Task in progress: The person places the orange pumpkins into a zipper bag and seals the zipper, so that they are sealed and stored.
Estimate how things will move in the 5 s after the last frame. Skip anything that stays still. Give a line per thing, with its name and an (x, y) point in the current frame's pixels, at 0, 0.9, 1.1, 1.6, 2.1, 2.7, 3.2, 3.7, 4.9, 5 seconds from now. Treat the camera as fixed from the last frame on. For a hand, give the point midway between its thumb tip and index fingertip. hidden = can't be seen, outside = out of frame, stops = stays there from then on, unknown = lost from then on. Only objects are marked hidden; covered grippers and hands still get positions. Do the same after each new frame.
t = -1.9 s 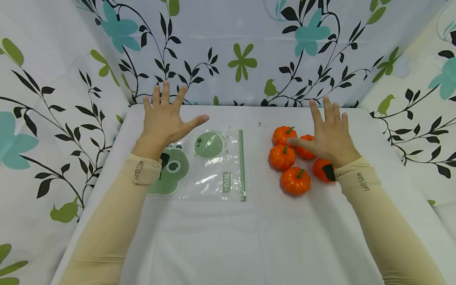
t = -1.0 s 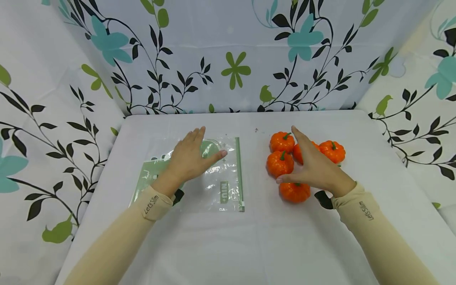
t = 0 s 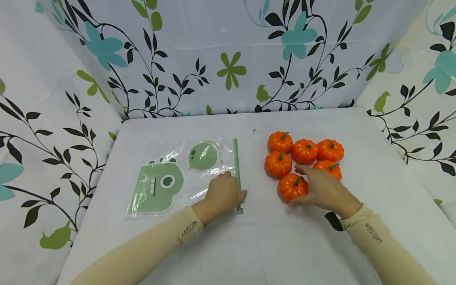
clear zipper bag with green cartoon print: (187, 177) (180, 171) (180, 168) (181, 166) (182, 163) (183, 162) (181, 165) stops
small orange pumpkin: (293, 188) (275, 191) (262, 180) (242, 165) (236, 171) (230, 165) (217, 164) (214, 168) (203, 162) (203, 162)
left hand: (234, 191) (225, 185) (223, 181) (220, 173) (224, 169) (224, 173) (223, 175) (225, 177) (222, 172) (222, 172)
right hand: (288, 184) (269, 189) (258, 177) (238, 164) (226, 171) (228, 165) (223, 167) (224, 168) (221, 167) (221, 162)

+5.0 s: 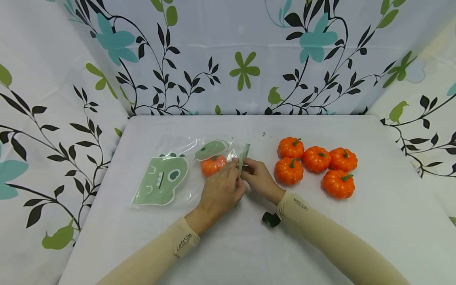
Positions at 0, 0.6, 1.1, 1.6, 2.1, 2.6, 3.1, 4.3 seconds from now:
small orange pumpkin: (214, 165) (200, 172) (195, 172) stops
small orange pumpkin: (289, 171) (289, 171) (289, 171) (289, 171) (289, 171) (288, 172) (267, 174) (230, 170)
right hand: (232, 166) (226, 177) (266, 165) (293, 162) (289, 173) (287, 173) (266, 174) (233, 173)

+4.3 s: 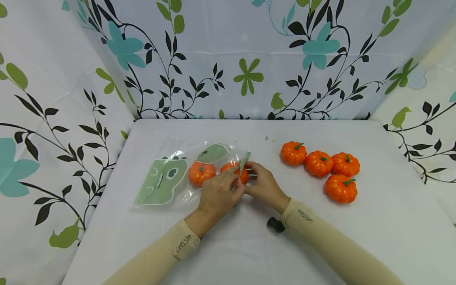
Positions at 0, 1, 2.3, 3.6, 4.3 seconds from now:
small orange pumpkin: (234, 173) (217, 169) hidden (198, 172) (198, 172)
small orange pumpkin: (293, 154) (293, 154) (293, 154) (294, 154) (283, 157)

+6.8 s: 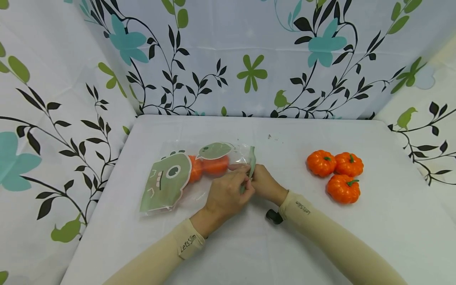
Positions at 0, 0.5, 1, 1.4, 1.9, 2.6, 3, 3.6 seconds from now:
small orange pumpkin: (214, 162) (207, 159) (203, 157) stops
small orange pumpkin: (343, 188) (343, 188) (343, 188) (343, 188) (343, 188) (343, 188) (345, 188) (314, 190)
right hand: (232, 174) (223, 173) (224, 171) (259, 167) (311, 164) (348, 185) (343, 188) (313, 188)

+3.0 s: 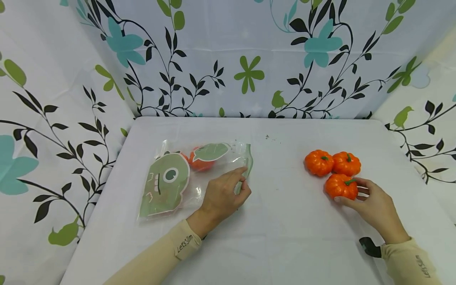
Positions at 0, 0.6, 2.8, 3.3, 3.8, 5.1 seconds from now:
small orange pumpkin: (341, 188) (311, 190) (205, 181) (199, 182) (193, 183) (193, 183)
right hand: (341, 187) (311, 188) (223, 173) unknown

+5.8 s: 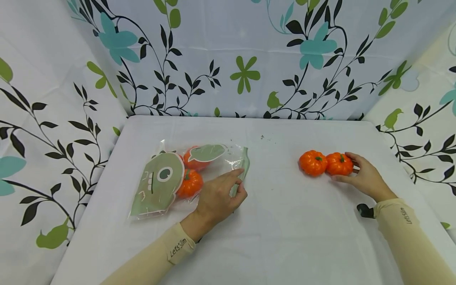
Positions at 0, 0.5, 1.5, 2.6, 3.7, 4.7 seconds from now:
small orange pumpkin: (339, 165) (346, 160) (258, 173) (224, 165) (224, 161) (224, 161)
right hand: (335, 164) (342, 158) (254, 171) (223, 165) (239, 170) (309, 161)

